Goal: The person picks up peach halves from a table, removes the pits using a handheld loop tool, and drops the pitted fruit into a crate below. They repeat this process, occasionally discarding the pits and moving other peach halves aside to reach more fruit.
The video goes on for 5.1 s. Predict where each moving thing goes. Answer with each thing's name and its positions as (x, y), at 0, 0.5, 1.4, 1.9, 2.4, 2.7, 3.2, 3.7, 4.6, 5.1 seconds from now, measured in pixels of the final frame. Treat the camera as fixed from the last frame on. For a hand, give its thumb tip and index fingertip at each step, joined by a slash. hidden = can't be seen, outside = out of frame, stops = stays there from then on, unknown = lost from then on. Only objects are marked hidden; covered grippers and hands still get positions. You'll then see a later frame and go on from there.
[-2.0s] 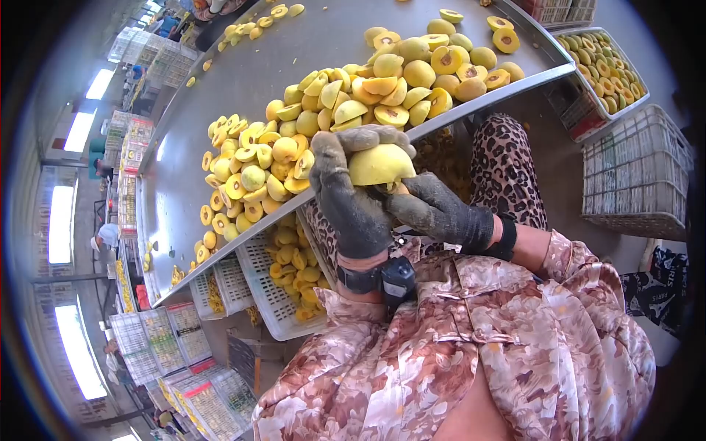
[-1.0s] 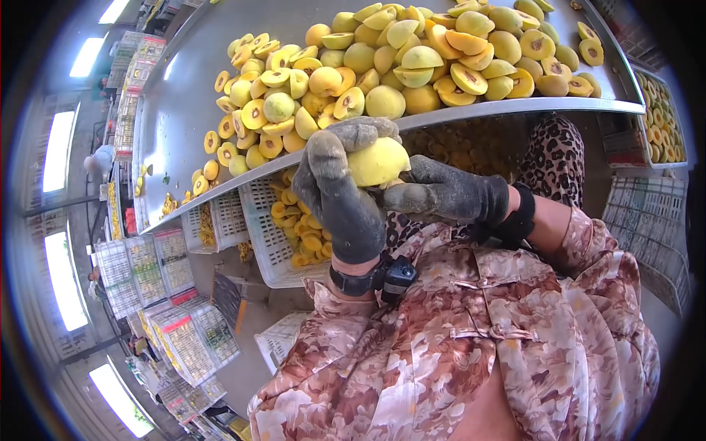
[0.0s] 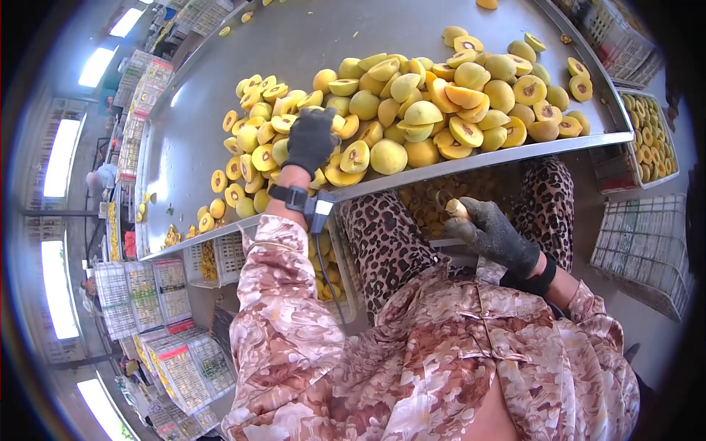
wooden-handled loop pitting tool: (455, 207) (419, 182) (452, 205) (464, 214) (512, 179) (487, 171) (454, 173) (455, 183) (458, 224) (462, 219)
golden peach half: (332, 123) (393, 164) (474, 223) hidden hidden hidden hidden hidden hidden hidden
orange-yellow peach half: (463, 97) (463, 97) (463, 97) (463, 97) (461, 87) (419, 95) (441, 158) (448, 162) (467, 206) (457, 238)
left hand: (333, 131)/(331, 113) (369, 158)/(383, 132) (469, 199)/(468, 195) (309, 151)/(315, 141) (443, 91)/(438, 77) (405, 83)/(406, 76) (437, 163)/(429, 138) (411, 138)/(438, 143) (439, 175)/(460, 187) (400, 189)/(438, 211)
right hand: (448, 221)/(452, 223) (410, 199)/(401, 194) (426, 260)/(408, 232) (459, 218)/(464, 222) (494, 188)/(494, 190) (474, 187)/(472, 182) (438, 196)/(434, 191) (436, 197)/(437, 196) (452, 261)/(434, 251) (420, 279)/(402, 259)

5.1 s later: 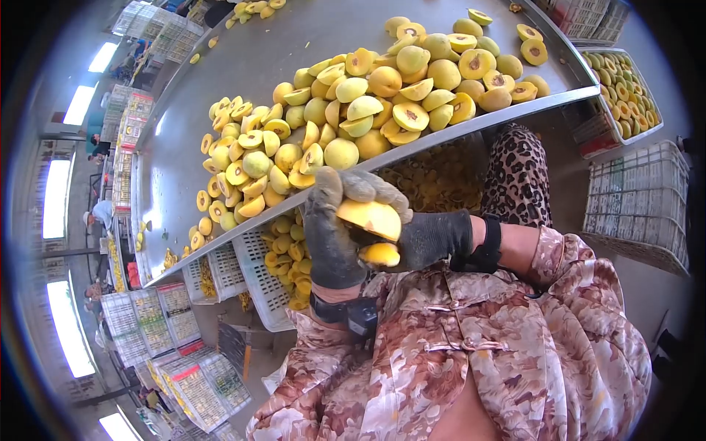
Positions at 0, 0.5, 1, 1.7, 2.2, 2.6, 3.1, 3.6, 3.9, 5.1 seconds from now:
wooden-handled loop pitting tool: (412, 203) (420, 199) (390, 155) (417, 201) (418, 179) (406, 148) (417, 154) (387, 169) (389, 184) (415, 188)
yellow peach half: (359, 63) (359, 63) (347, 117) (420, 182) hidden hidden hidden hidden hidden hidden
pale yellow-green peach half: (352, 89) (352, 89) (352, 89) (352, 89) (352, 89) (351, 91) (337, 101) (368, 156) (374, 158) hidden
left hand: (311, 182)/(358, 197) (341, 68)/(334, 33) (335, 106)/(346, 90) (385, 137)/(422, 161) (313, 104)/(315, 95) (340, 91)/(338, 86) (311, 84)/(337, 85) (332, 130)/(365, 133) (331, 136)/(379, 139) (362, 125)/(352, 97)
right hand: (372, 266)/(352, 249) (425, 210)/(428, 207) (384, 178)/(381, 175) (404, 225)/(391, 218) (418, 187)/(425, 192) (395, 174)/(397, 178) (408, 175)/(406, 171) (379, 186)/(379, 188) (372, 207)/(364, 187) (415, 198)/(422, 200)

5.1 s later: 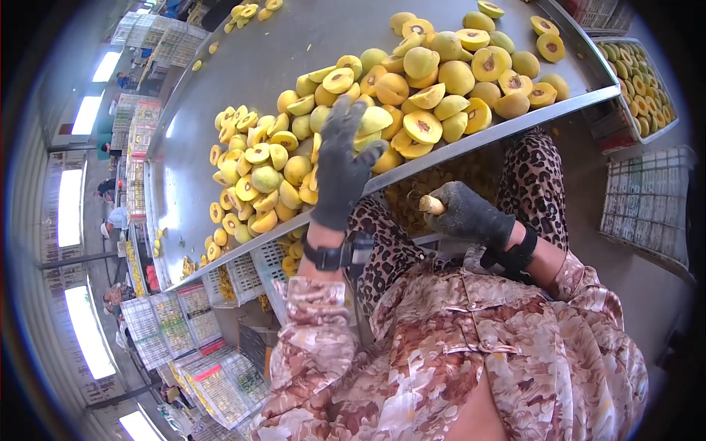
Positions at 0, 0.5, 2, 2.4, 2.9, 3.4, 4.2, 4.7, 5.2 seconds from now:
wooden-handled loop pitting tool: (429, 204) (389, 176) (396, 196) (402, 196) (399, 218) (424, 195) (405, 195) (400, 202) (403, 206)
pale yellow-green peach half: (375, 119) (349, 159) (375, 195) (383, 198) (391, 198) (399, 183) (382, 184) (375, 193) (378, 201)
left hand: (371, 142)/(358, 112) (345, 160)/(341, 137) (368, 191)/(360, 168) (369, 194)/(377, 175) (353, 196)/(391, 178) (406, 196)/(383, 167) (393, 184)/(372, 167) (347, 189)/(364, 173) (331, 198)/(367, 183)
right hand: (429, 215)/(436, 215) (383, 196)/(385, 193) (385, 210)/(386, 201) (389, 214)/(389, 200) (399, 207)/(397, 189) (412, 215)/(411, 215) (389, 223)/(391, 210) (383, 226)/(385, 207) (381, 223)/(384, 209)

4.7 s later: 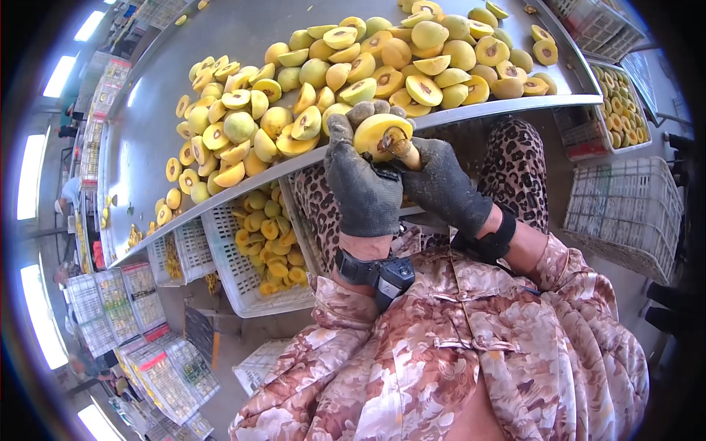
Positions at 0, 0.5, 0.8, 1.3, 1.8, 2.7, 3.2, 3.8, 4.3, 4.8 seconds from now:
wooden-handled loop pitting tool: (404, 150) (407, 154) (419, 174) (433, 188) (451, 206) (428, 175) (488, 145) (408, 138) (434, 157) (431, 159)
pale yellow-green peach half: (382, 135) (393, 136) (419, 145) (488, 193) (493, 190) hidden hidden hidden hidden hidden
yellow peach half: (424, 89) (424, 89) (424, 89) (424, 89) (424, 89) (424, 89) (421, 76) (407, 119) (450, 123) hidden
left hand: (356, 122)/(375, 110) (347, 118)/(385, 114) (374, 119)/(407, 123) (465, 163)/(458, 157) (492, 164)/(480, 165) (340, 104)/(332, 94) (430, 88)/(419, 69) (365, 96)/(399, 86) (408, 81)/(448, 109) (313, 56)/(315, 54)
right hand: (383, 174)/(386, 156) (382, 170)/(384, 157) (391, 191)/(383, 175) (402, 229)/(380, 186) (420, 232)/(400, 193) (426, 191)/(429, 194) (469, 156)/(470, 159) (401, 154)/(402, 148) (417, 181)/(391, 151) (435, 165)/(440, 169)

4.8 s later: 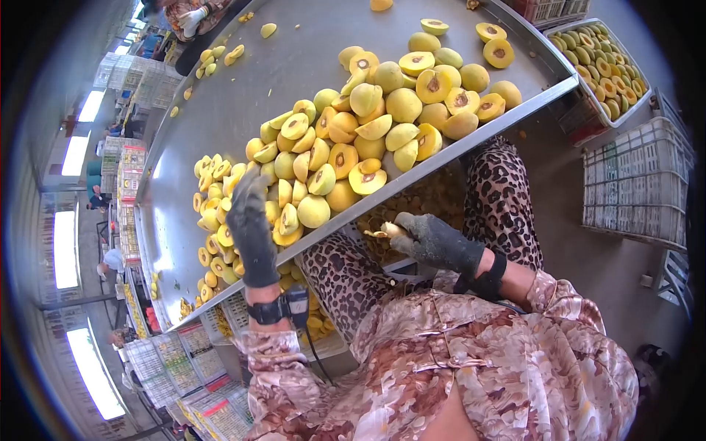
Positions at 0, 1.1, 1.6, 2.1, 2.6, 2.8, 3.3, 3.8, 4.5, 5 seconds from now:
wooden-handled loop pitting tool: (392, 230) (364, 204) (360, 211) (384, 217) (373, 234) (364, 275) (375, 290) (390, 252) (401, 222) (411, 207)
large yellow peach half: (366, 99) (342, 197) (341, 203) (362, 210) (352, 247) (344, 269) (344, 311) (374, 260) hidden hidden
left hand: (256, 191)/(264, 176) (307, 209)/(322, 175) (302, 205)/(326, 181) (358, 217)/(333, 180) (336, 234)/(289, 185) (287, 264)/(282, 206) (261, 324)/(335, 293) (318, 222)/(372, 234) (246, 200)/(247, 184) (355, 85)/(347, 71)
right hand: (394, 237)/(405, 235) (360, 214)/(362, 223) (358, 228)/(367, 224) (384, 225)/(385, 203) (368, 252)/(351, 232) (356, 345)/(349, 284) (368, 308)/(361, 299) (377, 286)/(365, 268) (401, 236)/(410, 243) (407, 218)/(416, 216)

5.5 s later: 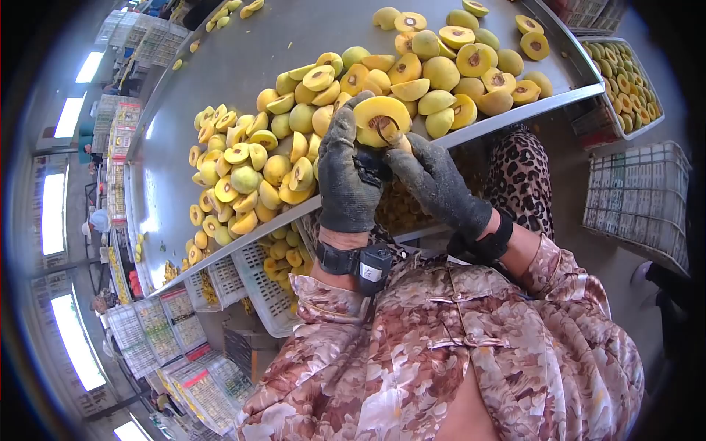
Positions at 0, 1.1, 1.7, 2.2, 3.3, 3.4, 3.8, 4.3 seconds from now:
wooden-handled loop pitting tool: (397, 139) (430, 208) (427, 183) (355, 186) (405, 201) (406, 203) (392, 171) (384, 183)
yellow peach half: (382, 120) (268, 236) hidden hidden hidden hidden hidden hidden
pale yellow-green peach half: hidden hidden (277, 75) (334, 175) (384, 193) (384, 196) (367, 182) (358, 174)
left hand: (350, 118)/(370, 95) (231, 197)/(240, 186) (282, 77)/(283, 65) (291, 162)/(331, 151) (388, 158)/(365, 133) (388, 161)/(364, 135) (380, 188)/(346, 161) (324, 181)/(342, 149)
right hand: (392, 153)/(391, 156) (432, 216)/(445, 208) (421, 202)/(426, 193) (350, 195)/(359, 195) (407, 209)/(428, 207) (402, 212)/(427, 210) (387, 190)/(400, 187) (379, 202)/(390, 204)

